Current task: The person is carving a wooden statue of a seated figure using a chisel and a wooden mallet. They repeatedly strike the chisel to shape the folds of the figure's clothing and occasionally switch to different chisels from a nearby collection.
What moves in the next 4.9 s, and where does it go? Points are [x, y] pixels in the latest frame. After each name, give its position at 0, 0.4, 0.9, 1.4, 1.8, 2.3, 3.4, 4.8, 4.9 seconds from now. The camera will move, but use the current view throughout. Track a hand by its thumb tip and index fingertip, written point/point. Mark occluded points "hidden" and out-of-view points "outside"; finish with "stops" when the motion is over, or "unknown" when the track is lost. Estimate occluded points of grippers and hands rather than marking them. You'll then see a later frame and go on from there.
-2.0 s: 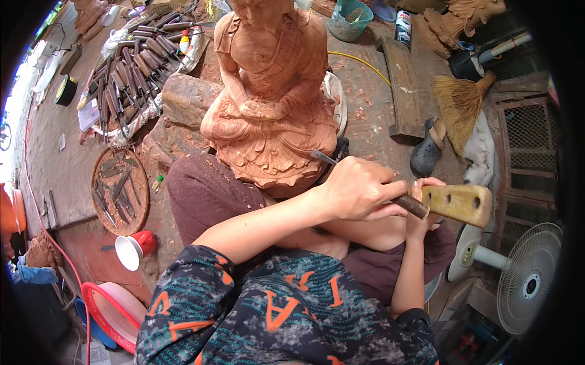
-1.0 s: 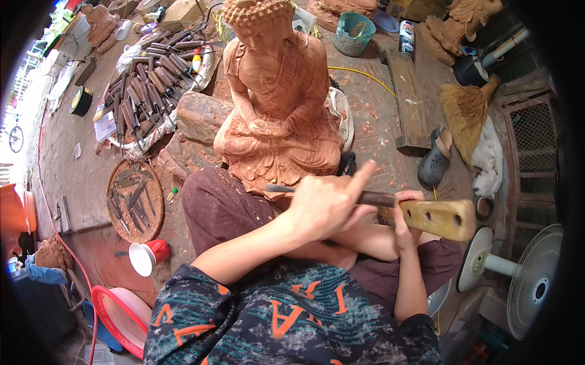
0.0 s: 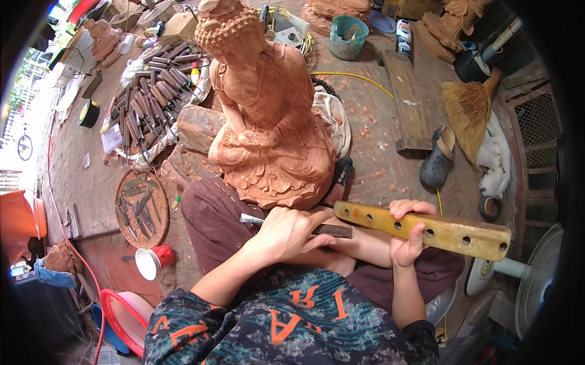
flat yellowish wooden mallet with holes: [419, 228] [411, 237] [413, 235] [413, 234] [413, 230] [413, 226] [378, 228] [409, 236] [410, 237]
chisel with dark brown handle: [297, 226] [292, 229] [288, 228] [284, 231] [283, 231] [279, 230] hidden hidden hidden
left hand: [332, 242]/[329, 213] [326, 244]/[322, 216] [322, 242]/[317, 214] [317, 244]/[311, 217] [315, 245]/[309, 218] [310, 241]/[307, 214] [144, 116]/[146, 114] [404, 184]/[414, 163] [405, 178]/[414, 159]
right hand: [422, 227]/[416, 206] [392, 233]/[402, 214] [389, 227]/[403, 213] [386, 225]/[401, 210] unknown

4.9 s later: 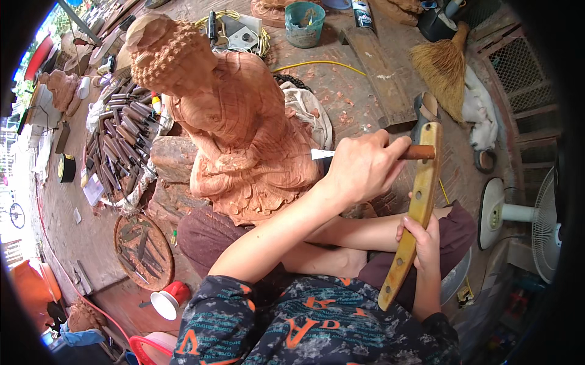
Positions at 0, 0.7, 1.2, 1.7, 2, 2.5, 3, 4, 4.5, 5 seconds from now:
flat yellowish wooden mallet with holes: [416, 217] [423, 207] [421, 208] [438, 201] [438, 199] [451, 199] [449, 204] [446, 203] [455, 197] [454, 188]
wide chisel with reddish-orange handle: [375, 153] [362, 143] [357, 146] [370, 139] [366, 139] [373, 135] [383, 153] [368, 135] [373, 133] [361, 129]
left hand: [400, 162]/[405, 140] [388, 140]/[385, 121] [388, 143]/[389, 124] [400, 137]/[400, 112] [395, 136]/[394, 111] [403, 135]/[403, 105] [411, 160]/[427, 131] [391, 133]/[398, 107] [397, 132]/[405, 100] [389, 125]/[393, 94]
right hand: [406, 216]/[409, 197] [412, 213]/[416, 205] [409, 217]/[414, 208] [425, 204]/[428, 198] [424, 214]/[431, 202] [429, 209]/[437, 198] [429, 218]/[436, 206] [431, 207]/[435, 199] [442, 191]/[446, 185] [437, 196]/[445, 185]

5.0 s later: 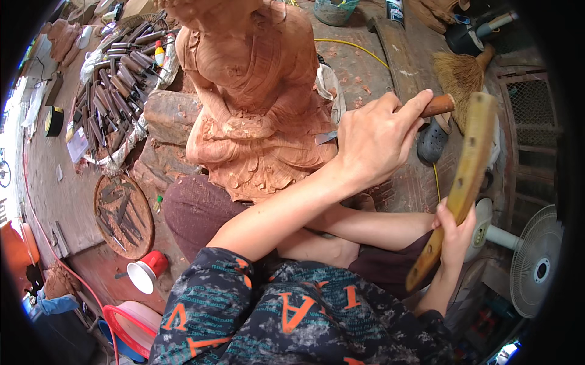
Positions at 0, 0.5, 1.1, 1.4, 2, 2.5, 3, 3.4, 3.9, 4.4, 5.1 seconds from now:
flat yellowish wooden mallet with holes: [459, 201] [466, 198] [461, 216] [423, 239] [367, 244] [368, 261] [363, 240] [359, 231] [362, 229] [360, 230] [363, 238]
wide chisel with reddish-orange handle: [387, 120] [398, 128] [400, 149] [369, 214] [258, 292] [238, 339] [102, 195] [104, 134] hidden hidden hidden
left hand: [416, 124]/[428, 95] [426, 132]/[440, 103] [432, 157]/[449, 131] [398, 223]/[404, 190] [289, 294]/[284, 269] [262, 340]/[248, 323] [108, 191]/[93, 166] [113, 134]/[109, 119] [105, 127]/[101, 114] [143, 81]/[137, 83] [204, 216]/[191, 197]
right hand: [442, 204]/[450, 195] [444, 213]/[456, 199] [436, 226]/[447, 212] [403, 256]/[413, 238] [355, 264]/[356, 251] [353, 284]/[355, 269] [356, 255]/[357, 251] [354, 252]/[356, 248] [358, 252]/[359, 248] [357, 252]/[358, 249] [354, 259]/[354, 250]

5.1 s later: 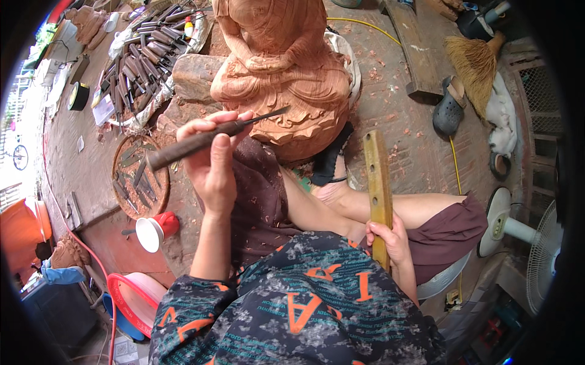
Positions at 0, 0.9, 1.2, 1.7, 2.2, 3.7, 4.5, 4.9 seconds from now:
flat yellowish wooden mallet with holes: [380, 201] [364, 83] [263, 73] [291, 91] [330, 118] [392, 280] [417, 265] [397, 246]
narrow chisel with long dark handle: [215, 137] [218, 146] [223, 131] [216, 140] hidden [298, 186] [300, 184] [306, 180]
left hand: [219, 136]/[208, 120] [231, 145]/[213, 134] [235, 133]/[218, 120] [246, 137]/[233, 109] [259, 152]/[258, 133] [318, 183]/[309, 177] [320, 178]/[315, 170] [322, 176]/[318, 168]
right hand: [371, 223]/[371, 215] [364, 166]/[357, 74] [346, 113]/[306, 9] [364, 96]/[283, 13] [428, 107]/[357, 39] [409, 233]/[410, 229] [418, 205]/[427, 205] [412, 207]/[425, 206]

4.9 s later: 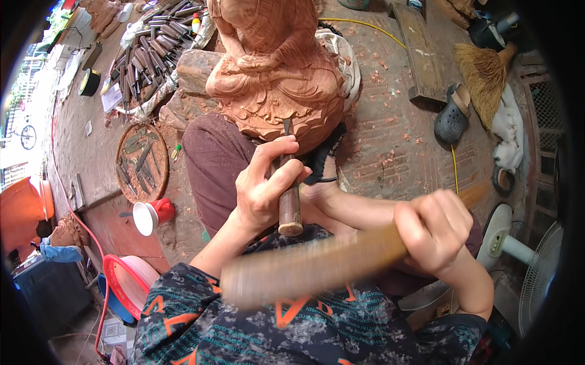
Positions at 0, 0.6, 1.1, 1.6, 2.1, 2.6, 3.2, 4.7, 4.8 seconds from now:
flat yellowish wooden mallet with holes: [370, 252] [368, 252] [374, 259] [373, 234] [362, 267] [344, 273] [354, 256] [358, 242] [361, 253]
narrow chisel with long dark handle: [289, 176] [277, 184] [281, 181] [282, 179] [247, 181] [252, 179] [260, 178] stops
left hand: [307, 173]/[300, 165] [289, 189]/[291, 182] [291, 188]/[293, 179] [296, 180]/[290, 173] [268, 177]/[258, 172] [270, 175]/[262, 171] [278, 168]/[273, 163] [282, 168]/[273, 164] [284, 166]/[277, 163]
right hand: [393, 213]/[403, 214] [384, 224]/[389, 215] [392, 222]/[387, 220] [399, 217]/[395, 205] [385, 231]/[374, 221] [367, 226]/[352, 226] [388, 214]/[380, 213] [376, 213]/[377, 212] [380, 216]/[379, 214]

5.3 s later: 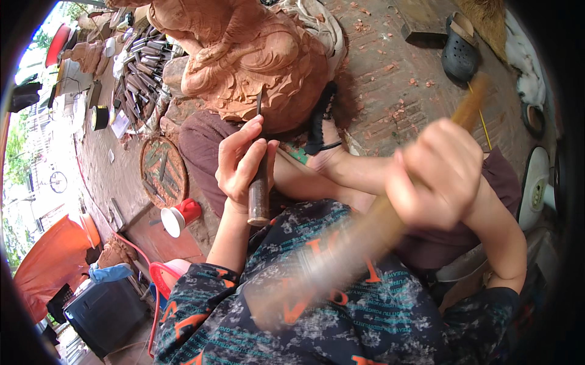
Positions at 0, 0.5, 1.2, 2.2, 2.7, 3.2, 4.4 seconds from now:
flat yellowish wooden mallet with holes: [379, 228] [397, 235] [370, 209] [375, 195] [381, 208] [377, 206] [379, 191]
narrow chisel with long dark handle: [259, 157] [255, 153] [245, 158] [258, 160] [247, 162] [254, 159] [280, 146]
left hand: [275, 141]/[265, 138] [277, 142]/[272, 134] [266, 146]/[260, 142] [275, 145]/[273, 142] [268, 147]/[261, 146] [272, 142]/[268, 141] [289, 144]/[286, 130]
right hand: [392, 171]/[389, 166] [395, 166]/[403, 169] [383, 170]/[383, 172] [392, 171]/[394, 176] [396, 159]/[400, 167] [390, 165]/[395, 165] [406, 173]/[411, 160]

